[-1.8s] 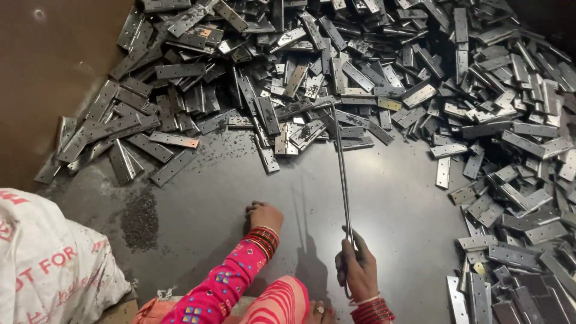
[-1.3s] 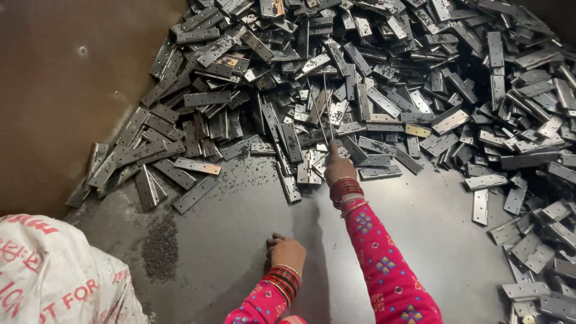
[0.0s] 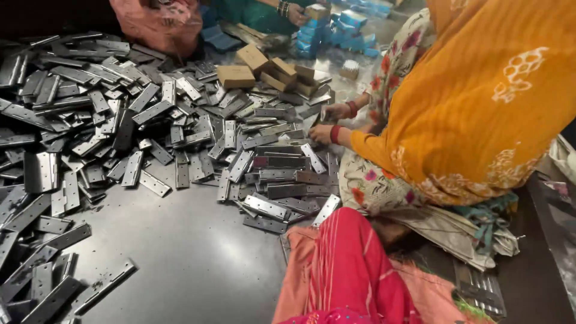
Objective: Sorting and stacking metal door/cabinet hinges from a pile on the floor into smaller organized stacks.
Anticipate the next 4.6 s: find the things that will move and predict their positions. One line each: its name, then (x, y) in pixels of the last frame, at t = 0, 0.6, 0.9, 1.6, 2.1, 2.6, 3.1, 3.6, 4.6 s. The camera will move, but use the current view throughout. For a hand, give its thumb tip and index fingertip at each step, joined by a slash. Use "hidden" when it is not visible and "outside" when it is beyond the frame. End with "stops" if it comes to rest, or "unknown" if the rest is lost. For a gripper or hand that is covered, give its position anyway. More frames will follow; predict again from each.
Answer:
long bent wire hook: hidden hidden (124, 196) (168, 254) (62, 235) (149, 282) (77, 286) (109, 320) outside
right hand: (209, 292)/(211, 269) (214, 224)/(211, 201) (143, 227)/(141, 207) (197, 309)/(185, 284) (96, 283)/(86, 257) outside/(181, 310) (81, 321)/(71, 299) outside outside

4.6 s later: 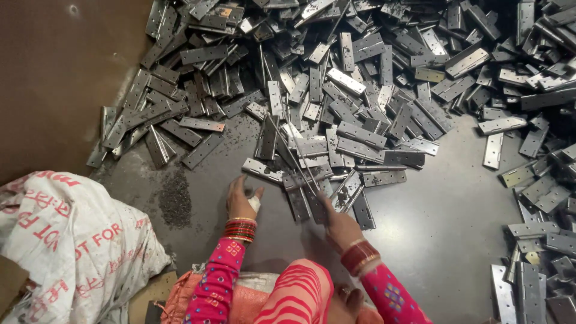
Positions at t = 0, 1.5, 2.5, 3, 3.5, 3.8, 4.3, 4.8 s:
long bent wire hook: (300, 162) (462, 227) (447, 219) stops
stack of steel hinges: hidden hidden (314, 216) (367, 237) (421, 256) (420, 254) (418, 252) (415, 253)
left hand: (260, 188)/(243, 175) (364, 273)/(363, 263) (303, 210)/(300, 205) (356, 227)/(354, 223) (411, 202)/(409, 191) (398, 186)/(401, 174) (389, 175)/(399, 164) (391, 188)/(391, 163)
right hand: (330, 221)/(322, 192) (452, 270)/(490, 260) (402, 256)/(421, 242) (388, 246)/(385, 231) (427, 244)/(414, 240) (427, 241)/(413, 241) (421, 240)/(410, 242) (418, 239)/(409, 241)

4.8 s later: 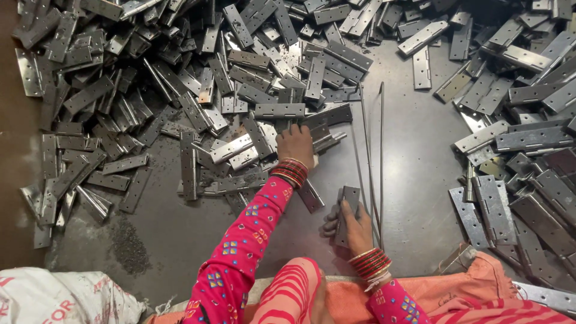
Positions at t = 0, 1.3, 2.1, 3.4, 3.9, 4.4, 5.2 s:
stack of steel hinges: (347, 216) (286, 172) (307, 187) (321, 202) (319, 200) (328, 193) (314, 180)
left hand: (312, 155)/(300, 131) (280, 198)/(289, 179) (317, 223)/(305, 204) (300, 218)/(298, 180) (311, 211)/(312, 183) (316, 201)/(320, 169) (307, 186)/(304, 167)
right hand: (345, 202)/(340, 205) outside (330, 196)/(340, 172) (298, 223)/(311, 188) (314, 212)/(320, 192) (326, 201)/(333, 175) (324, 184)/(328, 165)

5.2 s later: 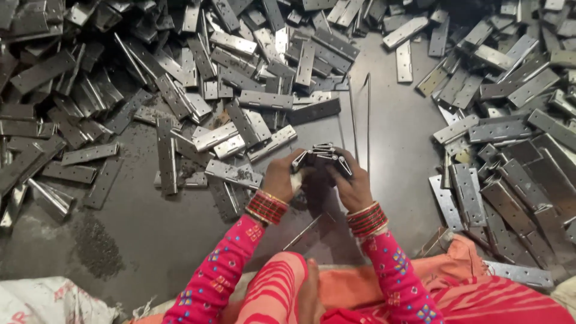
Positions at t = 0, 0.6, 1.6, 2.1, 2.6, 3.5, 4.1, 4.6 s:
stack of steel hinges: (321, 160) (320, 159) (362, 148) (456, 137) outside hidden hidden hidden
bunch of dark steel hinges: hidden hidden hidden (337, 203) (328, 202) (313, 203) (325, 200) (339, 194)
left hand: (315, 165)/(312, 146) (303, 165)/(308, 143) (357, 168)/(347, 150) (331, 226)/(331, 199) (326, 221)/(321, 204) (292, 207)/(290, 196) (237, 184)/(233, 166) (240, 185)/(231, 182)
right hand: (331, 164)/(334, 145) (314, 170)/(318, 149) (421, 145)/(396, 133) outside (549, 107)/(554, 99) (316, 208)/(321, 187) (318, 199)/(324, 194) (330, 194)/(336, 180)

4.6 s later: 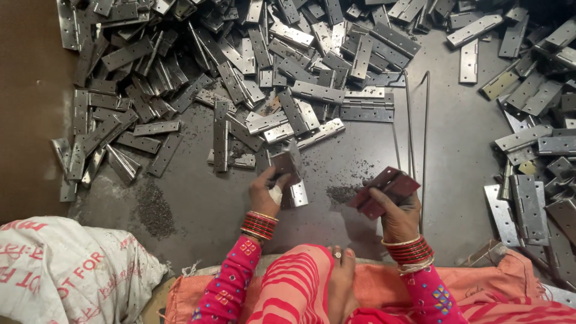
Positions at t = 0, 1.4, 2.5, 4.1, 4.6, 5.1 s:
bunch of dark steel hinges: (384, 193) (369, 198) (360, 212) (352, 203) (359, 206) (366, 210)
long dark folded hinge: (220, 137) (220, 137) (220, 137) (220, 137) (221, 136) (223, 180)
open steel hinge: (293, 192) (293, 192) (280, 166) hidden hidden hidden
left hand: (287, 173)/(279, 169) (240, 194)/(234, 189) (282, 191)/(262, 171) (308, 167)/(302, 155) (220, 143)/(200, 136) (203, 190)/(197, 190)
right hand: (375, 191)/(383, 179) (365, 197)/(364, 192) (354, 201)/(357, 193) (357, 190)/(346, 188) unknown

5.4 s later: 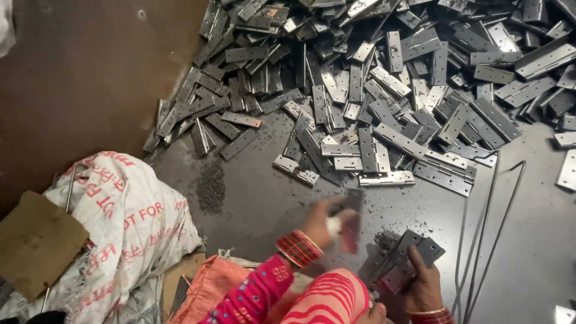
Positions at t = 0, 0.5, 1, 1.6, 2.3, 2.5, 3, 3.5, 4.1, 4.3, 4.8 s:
bunch of dark steel hinges: (407, 262) (412, 261) (409, 265) (411, 264) (413, 266) (417, 268) (514, 290) outside hidden hidden hidden
grey steel hinge: (295, 140) (307, 120) (305, 134) (290, 144) (285, 146) (279, 145) (339, 182) (409, 224) (450, 245) (438, 239) (436, 242)
folded silver hinge: (296, 170) (296, 170) (296, 170) (296, 170) (296, 170) (296, 170) (296, 170) (296, 170) (296, 182) (295, 181) (298, 187)
left hand: (350, 210)/(346, 203) (302, 147)/(293, 131) (294, 155)/(289, 140) (281, 156)/(277, 143) (274, 151)/(270, 147) (272, 153)/(268, 148) unknown
right hand: (412, 251)/(407, 244) (412, 249)/(406, 244) (407, 251)/(405, 247) (410, 252)/(403, 249) (412, 252)/(407, 247) (413, 254)/(412, 247) outside outside (376, 251)/(390, 232) (377, 250)/(387, 234) (411, 248)/(401, 241)

